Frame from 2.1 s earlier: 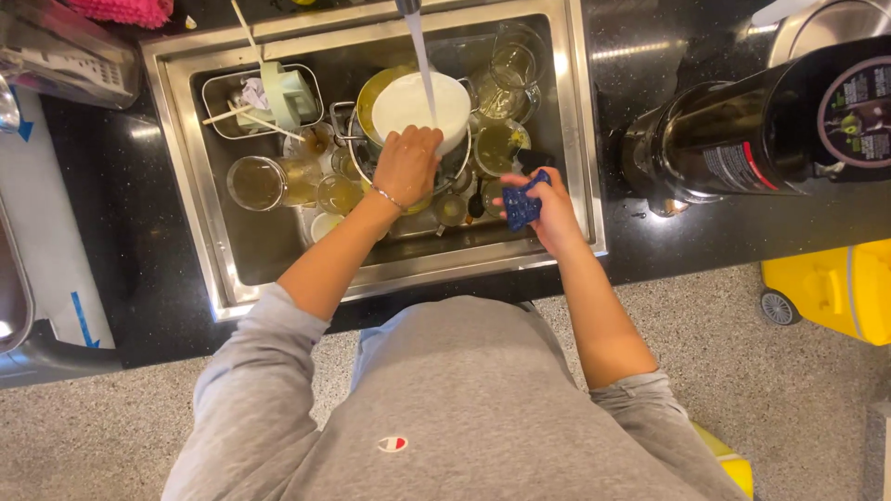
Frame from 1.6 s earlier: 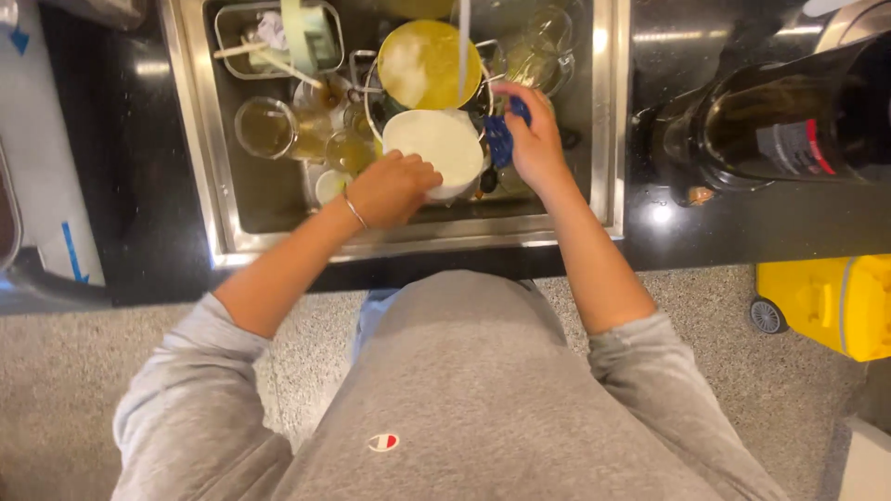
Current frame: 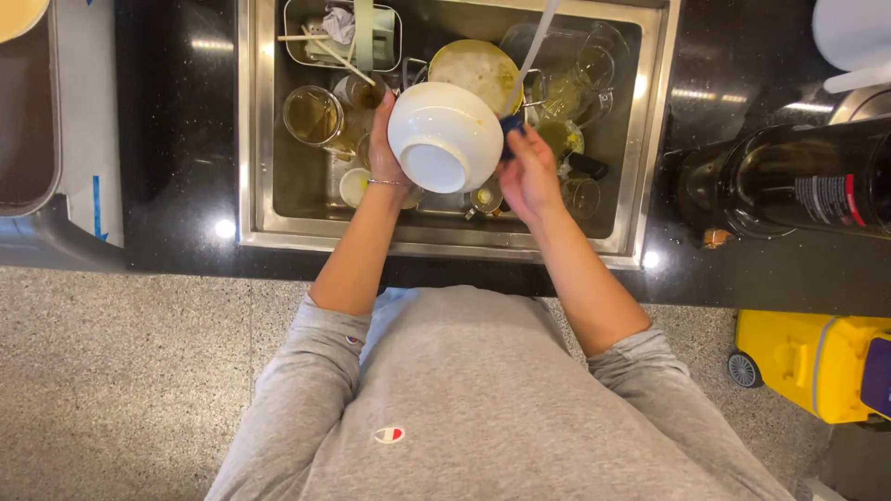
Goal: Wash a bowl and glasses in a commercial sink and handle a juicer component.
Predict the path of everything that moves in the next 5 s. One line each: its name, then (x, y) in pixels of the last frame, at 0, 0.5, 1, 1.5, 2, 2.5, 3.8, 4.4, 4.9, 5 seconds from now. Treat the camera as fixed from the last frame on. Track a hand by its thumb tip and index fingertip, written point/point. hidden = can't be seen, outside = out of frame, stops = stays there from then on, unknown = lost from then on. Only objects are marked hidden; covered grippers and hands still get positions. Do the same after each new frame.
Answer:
white ceramic bowl: (445, 136) (450, 152) (460, 151) (461, 170) (463, 156) (463, 170) (475, 172) (464, 129) (458, 124) (468, 138)
blue scrubbing sponge: (511, 135) (486, 131) hidden hidden hidden (503, 184) (479, 140) (466, 97) (470, 155) (449, 168)
left hand: (385, 95)/(420, 95) (411, 103)/(417, 133) (446, 111)/(427, 135) (478, 108)/(467, 130) (427, 111)/(437, 135) (436, 139)/(465, 147) (442, 151)/(453, 150) (423, 125)/(429, 101) stops
right hand: (522, 130)/(506, 118) (500, 117)/(501, 109) (471, 103)/(478, 131) (479, 117)/(476, 130) (505, 119)/(497, 136) (488, 157)/(497, 174) (495, 162)/(495, 160) (435, 162)/(453, 121) (443, 211)/(467, 148) (439, 237)/(454, 176)

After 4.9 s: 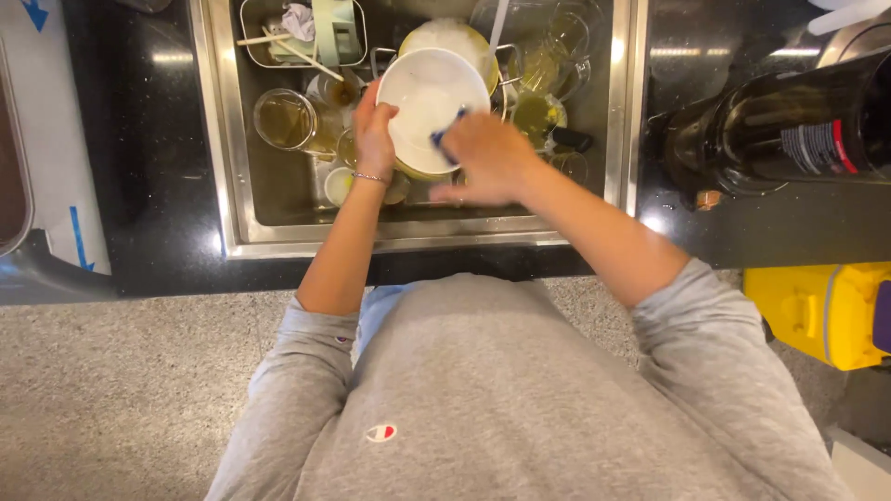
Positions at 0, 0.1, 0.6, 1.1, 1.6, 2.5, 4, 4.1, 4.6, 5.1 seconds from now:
white ceramic bowl: (433, 109) (444, 122) (425, 95) (419, 106) (442, 104) (426, 112) (434, 108) (421, 104) (412, 83) (432, 87)
blue scrubbing sponge: (445, 141) (425, 156) (436, 151) (452, 152) (441, 171) (487, 113) (503, 83) (487, 86) (484, 82) (459, 82)
left hand: (393, 113)/(399, 86) (397, 117)/(399, 92) (385, 100)/(381, 51) (374, 95)/(382, 64) (400, 105)/(407, 109) (386, 113)/(390, 87) (435, 127)/(436, 112) (436, 128)/(443, 120) (421, 118)/(423, 110) (412, 114)/(410, 99)
right hand: (424, 202)/(442, 134) (424, 228)/(432, 164) (441, 175)/(451, 157) (456, 167)/(455, 145) (422, 176)/(445, 158) (479, 127)/(474, 109) (473, 79)/(468, 73) (466, 77)/(461, 74) (457, 69)/(458, 71) (465, 73)/(461, 91)

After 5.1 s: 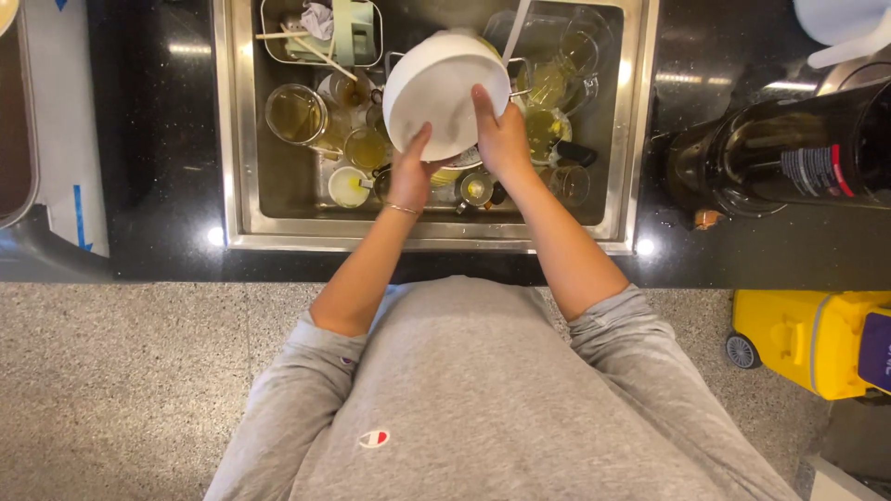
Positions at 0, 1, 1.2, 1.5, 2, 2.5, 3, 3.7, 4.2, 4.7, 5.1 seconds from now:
white ceramic bowl: (445, 97) (466, 116) (465, 118) (499, 112) (542, 72) (529, 78) (546, 87) (496, 69) (539, 96) (471, 65) (523, 80)
blue scrubbing sponge: (473, 95) (427, 91) (460, 162) (461, 139) (654, 6) outside hidden hidden hidden hidden hidden
left hand: (424, 123)/(422, 108) (416, 100)/(440, 105) (428, 96)/(439, 114) (466, 82)/(461, 107) (540, 32)/(535, 34) (486, 66)/(487, 53) (554, 51)/(579, 40) (453, 52)/(452, 44) (529, 39)/(524, 47) (431, 68)/(461, 70) (492, 64)/(484, 18)
right hand: (479, 86)/(474, 103) (444, 131)/(440, 110) (465, 155)/(455, 141) (465, 146)/(455, 127) (662, 3)/outside outside (577, 83)/(586, 55) (542, 57)/(539, 28) (569, 121)/(572, 102) (485, 24)/(470, 5) (590, 61)/(545, 56)

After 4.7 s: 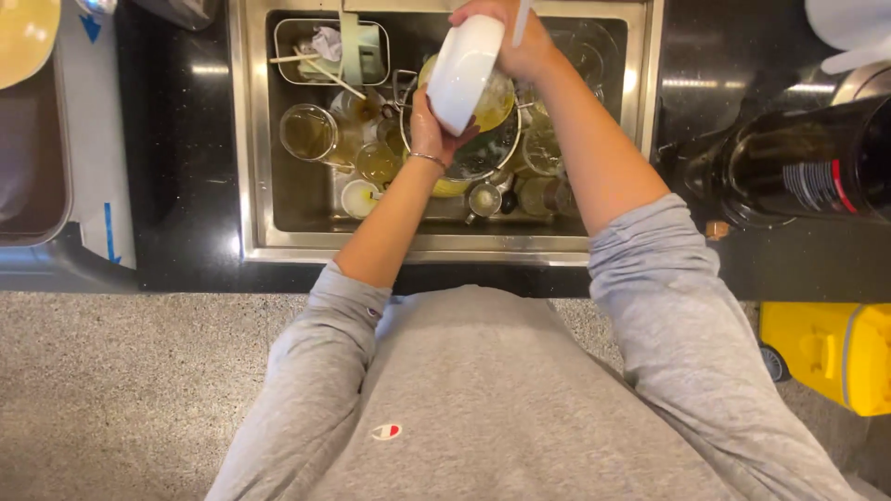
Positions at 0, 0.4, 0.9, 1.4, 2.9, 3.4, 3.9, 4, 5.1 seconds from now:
white ceramic bowl: (465, 74) (516, 85) (521, 66) (477, 67) (494, 74) (535, 125) (543, 96) (536, 99) (421, 115)
left hand: (428, 79)/(458, 79) (484, 72)/(475, 29) outside/(484, 44) (425, 45)/(461, 50) (400, 1)/outside outside (485, 38)/outside (481, 50)/(486, 42) (376, 109)/(369, 80)
right hand: (475, 34)/(460, 17) (581, 64)/(537, 62) (577, 56)/(548, 52) (477, 58)/(503, 44) (525, 63)/(523, 27) (564, 132)/(576, 99) (573, 107)/(590, 67) (569, 103)/(582, 65) (454, 102)/(454, 57)

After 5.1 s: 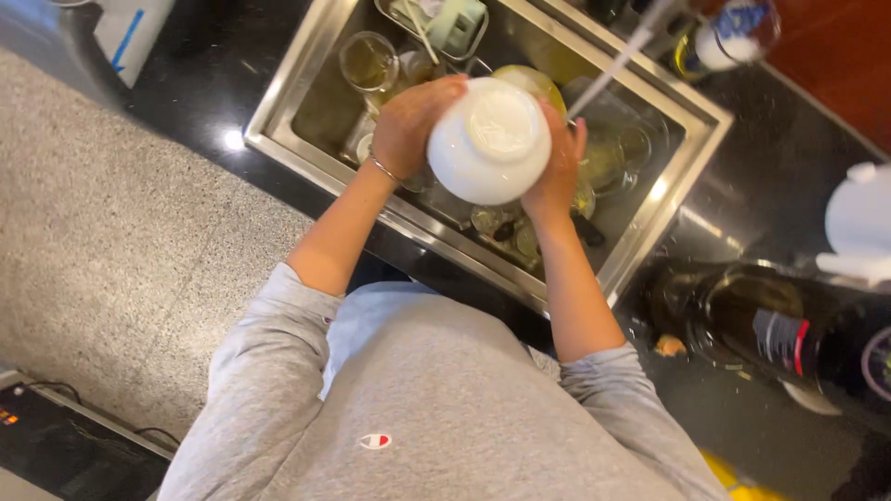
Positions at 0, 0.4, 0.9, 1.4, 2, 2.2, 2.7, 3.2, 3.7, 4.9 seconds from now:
white ceramic bowl: (489, 141) (480, 130) outside (17, 5) outside outside outside outside outside hidden
left hand: (452, 115)/(462, 88) (446, 137)/(455, 90) (196, 60)/(132, 6) (109, 96)/(35, 14) (220, 98)/(216, 139) (373, 83)/(366, 127) (572, 98)/(571, 108) outside/(585, 10) outside (552, 329)/(552, 314)
right hand: (517, 143)/(540, 106) (509, 153)/(505, 137) (322, 9)/outside (178, 57)/(177, 51) (408, 147)/(413, 182) (492, 177)/(485, 209) (547, 118)/(536, 111) (505, 162)/(515, 166) (518, 194)/(533, 172) (536, 403)/(534, 388)

